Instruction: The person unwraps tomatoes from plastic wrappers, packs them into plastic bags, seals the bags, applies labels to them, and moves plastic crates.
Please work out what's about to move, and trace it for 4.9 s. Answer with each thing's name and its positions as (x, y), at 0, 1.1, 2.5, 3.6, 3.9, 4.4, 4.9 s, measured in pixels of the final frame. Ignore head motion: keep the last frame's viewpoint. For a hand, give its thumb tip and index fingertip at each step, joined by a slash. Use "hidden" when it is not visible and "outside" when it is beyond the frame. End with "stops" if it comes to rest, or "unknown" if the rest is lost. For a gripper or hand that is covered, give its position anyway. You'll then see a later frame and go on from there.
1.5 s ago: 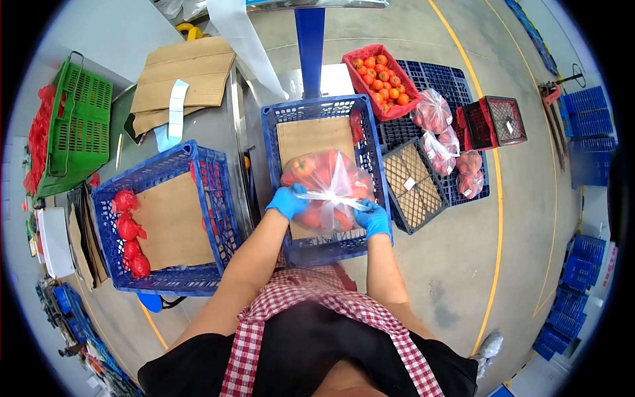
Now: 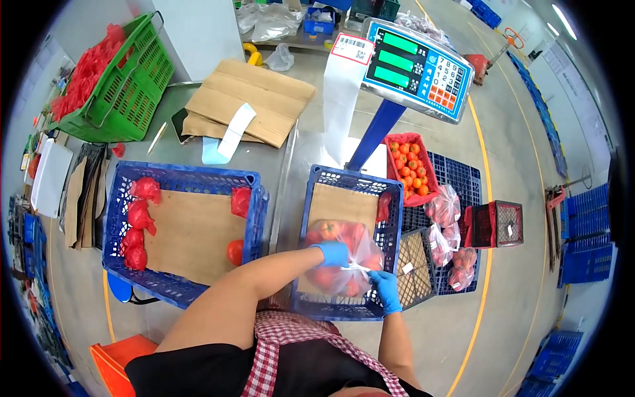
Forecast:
clear plastic bag of tomatoes: (342, 258) (355, 268) stops
strip of red-bordered barcode labels: (340, 99) (356, 80) (330, 199) (343, 232) (342, 235) (327, 238) (326, 239)
small white label: hidden hidden (389, 201) hidden hidden (353, 262) (353, 262)
left hand: (348, 269)/(340, 268) (409, 114)/(402, 107) (321, 213)/(321, 213) (343, 222)/(349, 206) (351, 183)/(357, 181) (339, 203)/(341, 199) (337, 203)/(339, 200)
right hand: (371, 274)/(369, 275) (416, 182)/(419, 169) (394, 207)/(391, 207) (350, 246)/(345, 226) (357, 250)/(354, 226) (389, 212)/(383, 204) (394, 213)/(385, 207)

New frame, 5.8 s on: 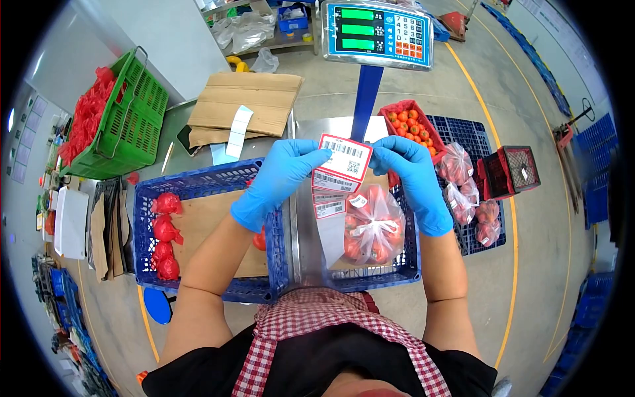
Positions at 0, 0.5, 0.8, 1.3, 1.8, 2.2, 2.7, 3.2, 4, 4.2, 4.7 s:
strip of red-bordered barcode labels: (332, 197) (339, 199) (340, 201) (337, 201) (332, 200) (329, 199) (327, 199) (338, 203) (338, 211) (338, 212) (337, 217)
left hand: (327, 152)/(331, 155) (331, 154)/(334, 153) (331, 156)/(334, 154) (330, 154)/(334, 155) (329, 154)/(333, 153) (328, 156)/(330, 153) (326, 157)/(329, 154) (332, 160)/(334, 157) (359, 178)/(364, 153) (353, 177)/(355, 164) (347, 185)/(349, 177)
right hand: (378, 150)/(371, 148) (378, 151)/(371, 151) (380, 152)/(371, 151) (378, 154)/(370, 152) (378, 152)/(371, 152) (376, 154)/(369, 152) (374, 153)/(369, 152) (375, 155)/(369, 156) (367, 167)/(363, 161) (364, 171)/(362, 166) (360, 180)/(355, 175)

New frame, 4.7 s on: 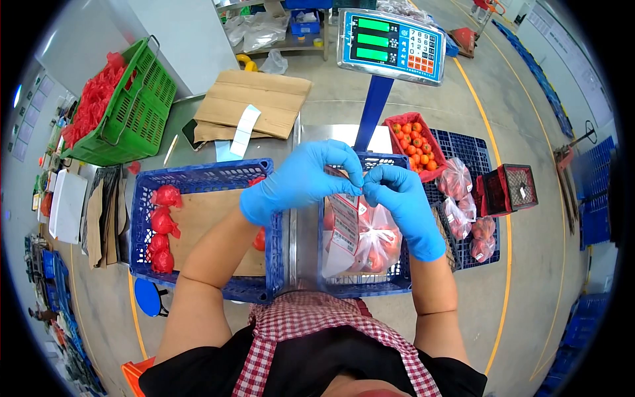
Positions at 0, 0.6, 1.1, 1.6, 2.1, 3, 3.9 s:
strip of red-bordered barcode labels: (342, 222) (340, 226) (333, 224) (339, 224) (338, 225) (367, 228) (338, 222)

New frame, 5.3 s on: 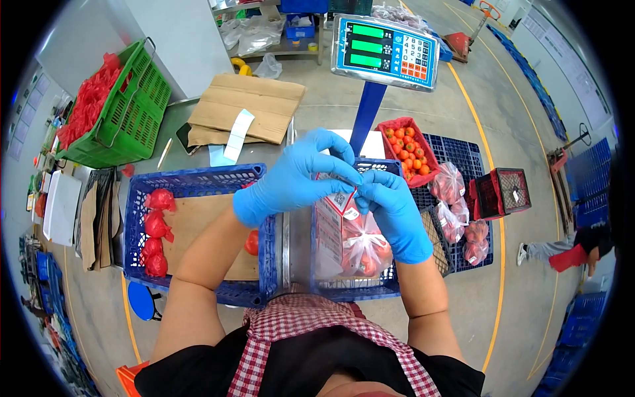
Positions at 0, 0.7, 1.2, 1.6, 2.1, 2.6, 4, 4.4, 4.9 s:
clear plastic bag of tomatoes: (364, 243) (364, 243) (364, 243) (364, 243) (364, 243) (364, 243) (355, 235) (350, 243) (407, 265)
strip of red-bordered barcode labels: (329, 228) (324, 232) (317, 233) (338, 213) (337, 223) (340, 154) (323, 132) stops
left hand: (346, 191)/(351, 179) (350, 181)/(351, 170) (345, 170)/(346, 167) (343, 171)/(345, 167) (346, 193)/(362, 180) (341, 56)/(343, 50) (277, 182)/(261, 156) stops
right hand: (362, 184)/(356, 187) (362, 179)/(358, 179) (357, 178)/(357, 175) (375, 173)/(364, 163) (366, 179)/(339, 154) (362, 131)/(340, 128) (354, 250)/(366, 235) (363, 237)/(368, 233) (446, 265)/(445, 261)

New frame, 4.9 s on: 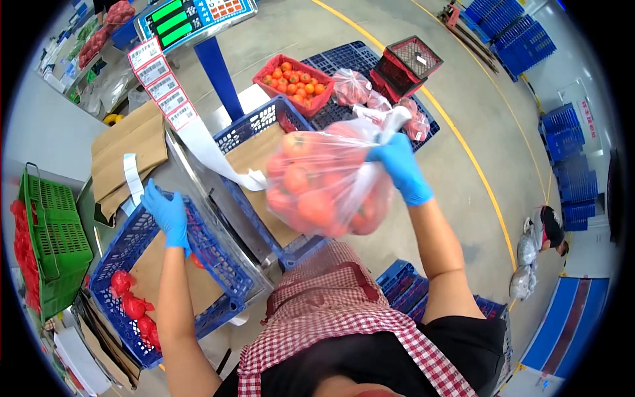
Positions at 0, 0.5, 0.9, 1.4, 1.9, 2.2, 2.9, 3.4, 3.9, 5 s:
clear plastic bag of tomatoes: (329, 179) (408, 131) (384, 104) (370, 110) stops
small white label: hidden (400, 118) (387, 107) (376, 99) hidden hidden hidden hidden hidden hidden
orange-red tomato with stem: (122, 282) (122, 282) (122, 282) (122, 282) (122, 282) (122, 282) (122, 282) (122, 282) (116, 290) (155, 292)
orange-red tomato: (134, 307) (134, 307) (134, 307) (134, 307) (134, 307) (134, 307) (134, 307) (134, 307) (123, 315) (116, 329)
red tomato: (153, 334) (153, 334) (153, 334) (153, 334) (153, 334) (153, 334) (161, 337) (160, 309) (160, 322) (160, 322)
red plastic wrappers: (170, 222) (170, 222) (170, 222) (170, 222) (170, 222) (170, 222) (170, 216) (192, 214) (176, 251) (135, 226)
crumpled red plastic wrappers: (146, 326) (146, 326) (146, 326) (146, 326) (146, 326) (146, 326) (150, 327) (159, 320) (151, 334) (156, 315)
left hand: (175, 193)/(150, 179) (169, 191)/(145, 178) (154, 210)/(132, 201) (151, 216)/(131, 210) (158, 192)/(145, 194) (173, 300)/(155, 290) (159, 324)/(135, 323) (172, 317)/(153, 299) (117, 294)/(112, 291) (169, 319)/(166, 307)
right hand: (370, 153)/(367, 149) (416, 126)/(416, 125) (398, 99)/(399, 99) (383, 133)/(386, 131) (382, 213)/(381, 215) (351, 278)/(352, 279) (162, 247)/(153, 233) (169, 229)/(167, 221) (146, 253)/(150, 249) (122, 237)/(127, 239)

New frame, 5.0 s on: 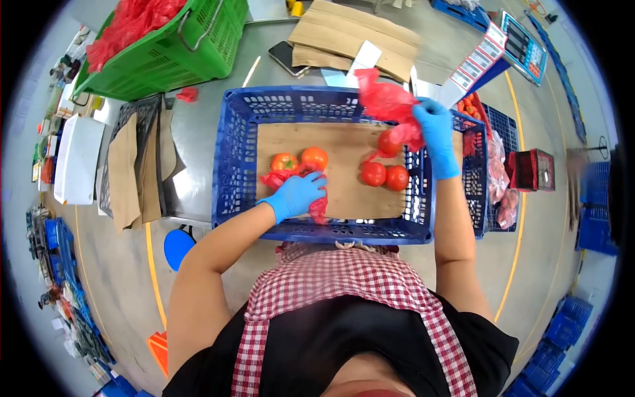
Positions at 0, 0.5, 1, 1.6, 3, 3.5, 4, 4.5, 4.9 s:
large tomato with green stem: (390, 143) (390, 143) (390, 143) (390, 143) (381, 139) (370, 153) (148, 207) (36, 196) hidden
red plastic wrappers: (389, 104) (414, 152) (300, 186) (287, 136) hidden hidden hidden hidden hidden
crumpled red plastic wrappers: (296, 186) (263, 152) (291, 176) (287, 136) hidden hidden hidden hidden hidden
left hand: (312, 201)/(324, 189) (262, 131)/(264, 117) (282, 139)/(295, 128) (280, 140)/(276, 107) (242, 103)/(249, 93) (249, 184)/(250, 164) (177, 191)/(186, 174) (101, 159)/(103, 151) (217, 249)/(221, 242)
right hand: (415, 107)/(416, 113) (382, 156)/(378, 154) (287, 158)/(290, 152) (289, 123)/(265, 121) (379, 146)/(384, 125) (389, 131)/(351, 134) (232, 178)/(229, 187) (281, 183)/(275, 188) (352, 212)/(352, 204)

